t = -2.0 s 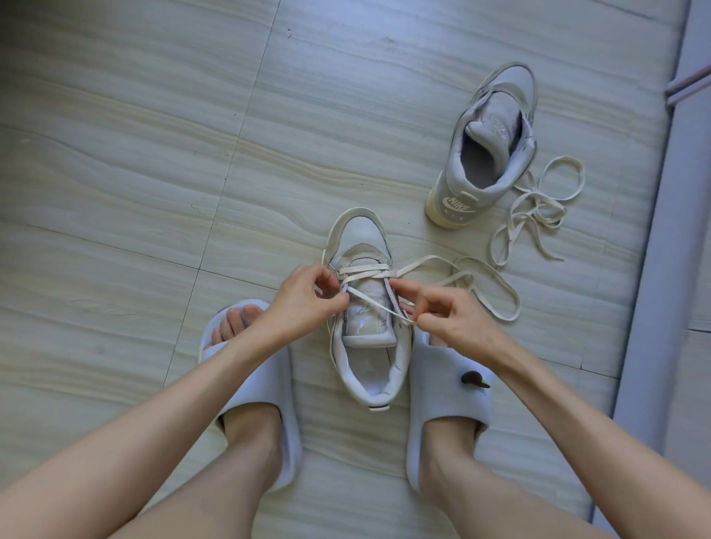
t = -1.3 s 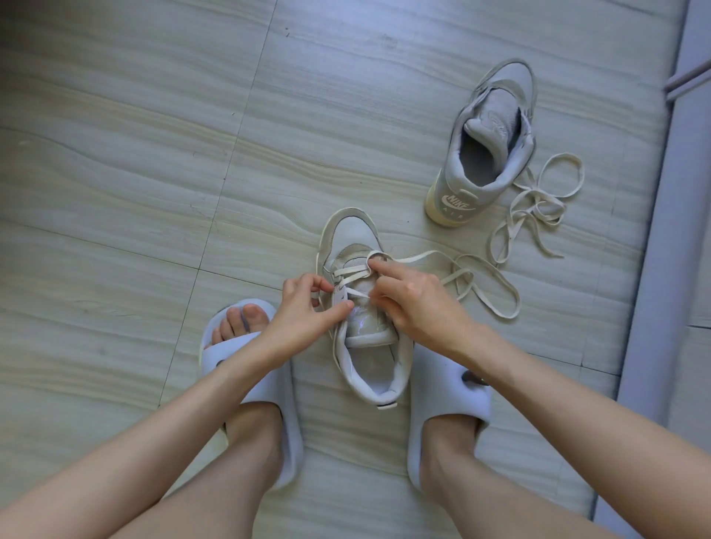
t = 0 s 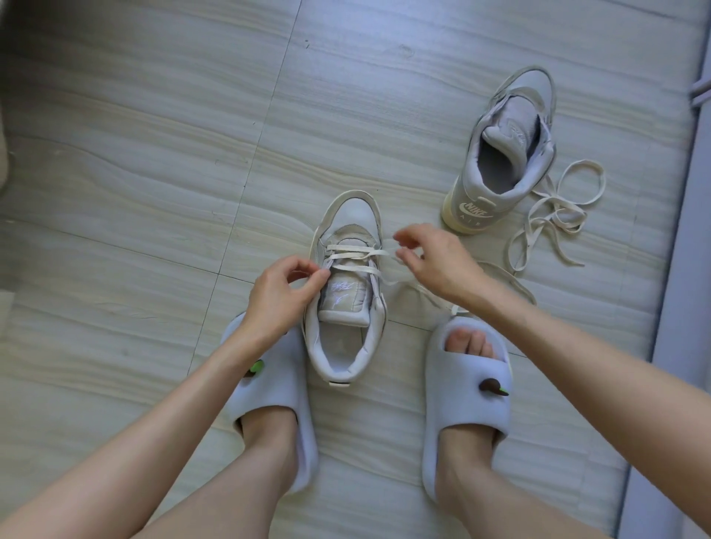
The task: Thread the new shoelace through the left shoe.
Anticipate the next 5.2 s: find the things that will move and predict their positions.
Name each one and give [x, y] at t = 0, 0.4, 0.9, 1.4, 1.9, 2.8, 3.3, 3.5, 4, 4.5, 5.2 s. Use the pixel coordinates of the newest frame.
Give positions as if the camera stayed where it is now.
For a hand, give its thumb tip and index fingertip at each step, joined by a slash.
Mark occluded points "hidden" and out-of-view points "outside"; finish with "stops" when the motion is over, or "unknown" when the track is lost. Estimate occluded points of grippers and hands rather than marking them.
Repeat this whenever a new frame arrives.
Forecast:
flat white shoelace: [375, 262] [384, 261] [413, 254] [426, 254] [421, 259] [434, 210] [422, 193] [420, 194] [398, 223] [387, 217] [385, 218]
left hand: [326, 268]/[322, 273] [354, 287]/[355, 278] [400, 267]/[408, 290] [410, 255]/[425, 251] [407, 271]/[416, 259] [403, 214]/[399, 169] [339, 172]/[333, 145] [327, 169]/[323, 157] [348, 233]/[364, 231] [364, 264]/[364, 259] [350, 262]/[348, 262]
right hand: [398, 247]/[394, 238] [411, 255]/[397, 259] [464, 244]/[451, 246] [447, 267]/[448, 277] [450, 274]/[449, 286] [467, 258]/[464, 259] [521, 278]/[504, 284] [519, 276]/[499, 288] [440, 231]/[424, 256] [388, 259]/[388, 263] [404, 245]/[403, 245]

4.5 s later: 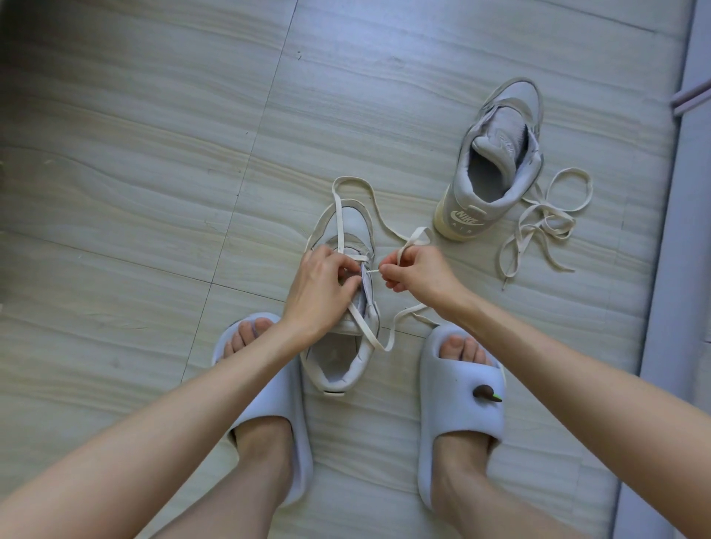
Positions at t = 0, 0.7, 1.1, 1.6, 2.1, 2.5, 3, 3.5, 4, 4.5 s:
white and grey sneaker: [341, 298] [339, 298] [322, 294] [322, 294] [322, 294] [322, 294] [322, 294] [356, 275] stops
flat white shoelace: [380, 226] [378, 227] [372, 269] [367, 270] [350, 266] [337, 266] [331, 264] [355, 259] [362, 253] [356, 251]
left hand: [357, 272]/[357, 267] [343, 270]/[341, 271] [260, 250]/[251, 255] [302, 273]/[285, 286] [284, 239]/[271, 256] [285, 264]/[270, 288] [306, 263]/[296, 283] [296, 253]/[287, 271] [353, 253]/[335, 271] [338, 257]/[335, 274]
right hand: [382, 267]/[381, 271] [397, 253]/[395, 254] [494, 238]/[489, 262] [467, 245]/[473, 258] [410, 258]/[400, 277] [392, 266]/[390, 268] [360, 283]/[367, 287] [396, 268]/[403, 273] [392, 252]/[400, 265] [359, 273]/[377, 262]

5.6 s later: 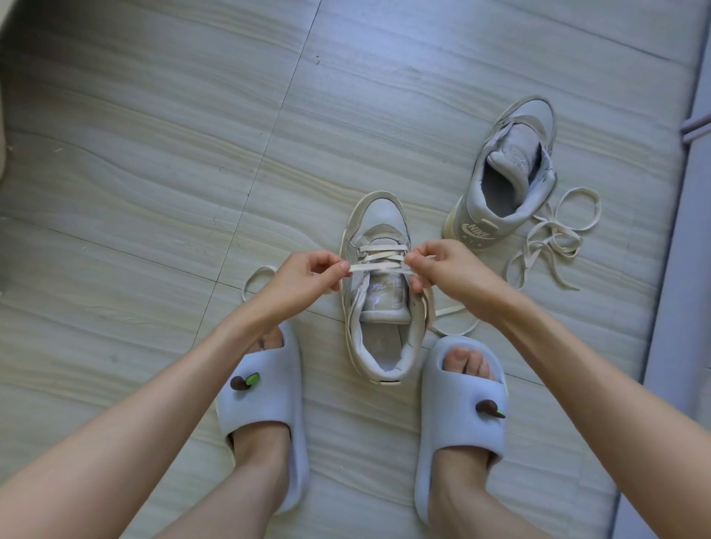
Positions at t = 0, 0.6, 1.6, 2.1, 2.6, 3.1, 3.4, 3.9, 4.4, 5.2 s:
flat white shoelace: [380, 264] [380, 264] [409, 227] [400, 231] [404, 230] [407, 226] [411, 228] [413, 229] [400, 269] [398, 271]
left hand: [348, 259]/[350, 274] [343, 268]/[338, 284] [334, 256]/[330, 264] [272, 263]/[275, 275] [268, 278]/[284, 277] [348, 251]/[349, 248] [363, 258]/[363, 252] [387, 273]/[387, 261] [368, 275]/[353, 277] [374, 280]/[365, 274]
right hand: [404, 254]/[407, 266] [397, 271]/[400, 248] [472, 197]/[455, 205] [506, 203]/[502, 198] [515, 202]/[516, 184] [411, 253]/[405, 253] [387, 276]/[378, 267] [398, 265]/[392, 268] [512, 270]/[524, 269] [444, 288]/[443, 286]

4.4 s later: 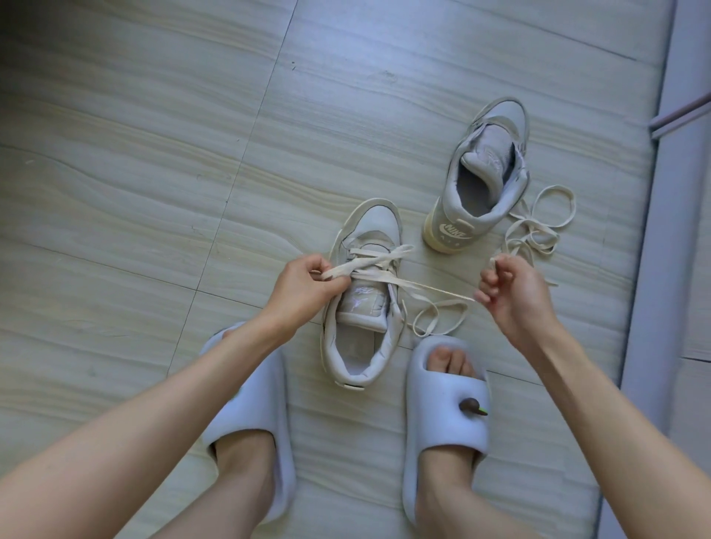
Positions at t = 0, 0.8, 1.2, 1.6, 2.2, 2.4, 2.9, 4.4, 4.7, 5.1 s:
flat white shoelace: [380, 271] [378, 273] [367, 269] [374, 276] [379, 278] [374, 275] [376, 277] [396, 280] [411, 265] [423, 253]
left hand: [348, 278]/[333, 281] [354, 283]/[345, 277] [346, 254]/[346, 265] [343, 253]/[344, 266] [355, 275]/[350, 267] [355, 280]/[340, 262] [353, 279]/[335, 260] [344, 290]/[358, 291] [385, 276]/[404, 284] [406, 280]/[408, 238]
right hand: [490, 268]/[500, 267] [424, 288]/[424, 287] [377, 276]/[378, 263] [408, 288]/[416, 291] [416, 268]/[405, 281] [380, 278]/[392, 293] [390, 287]/[405, 292] [431, 275]/[433, 292] [470, 253]/[453, 265] [475, 275]/[460, 291]

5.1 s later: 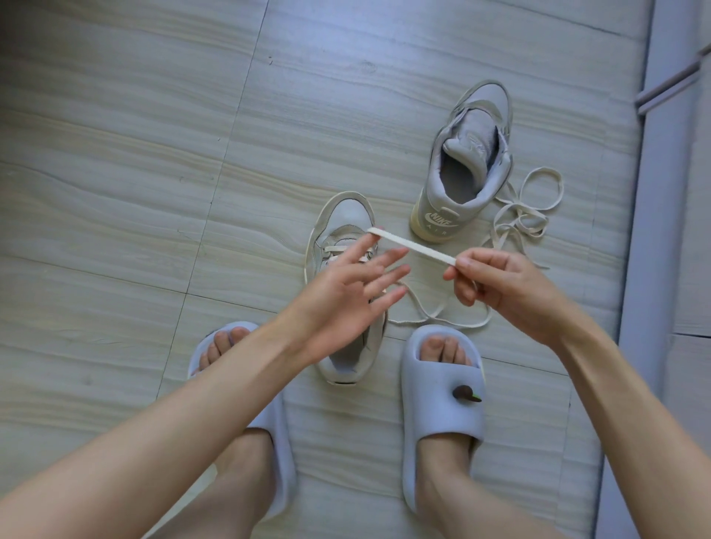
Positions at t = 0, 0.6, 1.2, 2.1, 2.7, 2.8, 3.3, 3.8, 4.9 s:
white and grey sneaker: [345, 288] [345, 288] [345, 288] [346, 290] [348, 290] [348, 290] [347, 290] [327, 276] [325, 310]
flat white shoelace: [405, 243] [380, 237] [375, 243] [380, 228] [378, 226] [378, 227] [377, 226] [365, 253] [351, 283]
left hand: [390, 271]/[391, 229] [324, 227]/[314, 215] [297, 213]/[293, 214] [342, 262]/[348, 258] [361, 275]/[364, 268] [360, 275]/[364, 268] [362, 275]/[357, 277] [282, 244]/[281, 252] [311, 286]/[312, 302]
right hand: [459, 263]/[445, 280] [448, 279]/[440, 289] [452, 284]/[446, 299] [421, 243]/[413, 267] [388, 275]/[389, 279] [387, 271]/[388, 276] [394, 263]/[389, 268] [462, 269]/[448, 263] [434, 265]/[430, 248]

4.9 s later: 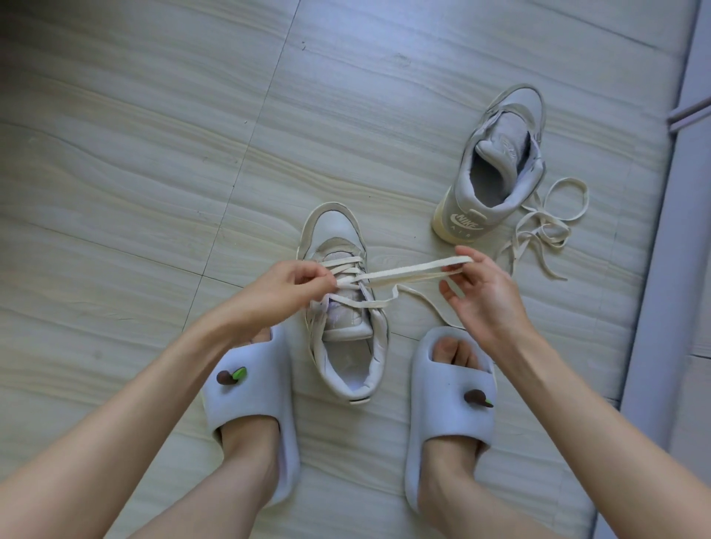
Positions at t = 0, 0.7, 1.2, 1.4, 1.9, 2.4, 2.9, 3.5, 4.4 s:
white and grey sneaker: [343, 303] [345, 310] [345, 310] [345, 310] [345, 310] [348, 311] [361, 282] [362, 293] [364, 293]
flat white shoelace: [372, 278] [357, 292] [348, 291] [345, 293] [349, 296] [355, 295] [364, 265] [366, 273] [362, 255]
left hand: [334, 278]/[334, 294] [267, 218]/[267, 229] [255, 265]/[248, 283] [296, 287]/[293, 292] [324, 288]/[311, 305] [344, 290]/[326, 307] [343, 263]/[338, 277] [315, 261]/[319, 284] [336, 258]/[336, 248]
right hand: [456, 267]/[454, 250] [410, 265]/[399, 279] [382, 286]/[390, 294] [357, 307]/[376, 312] [374, 301]/[389, 324] [376, 300]/[375, 314] [397, 265]/[398, 281] [442, 276]/[450, 289] [385, 245]/[366, 242]

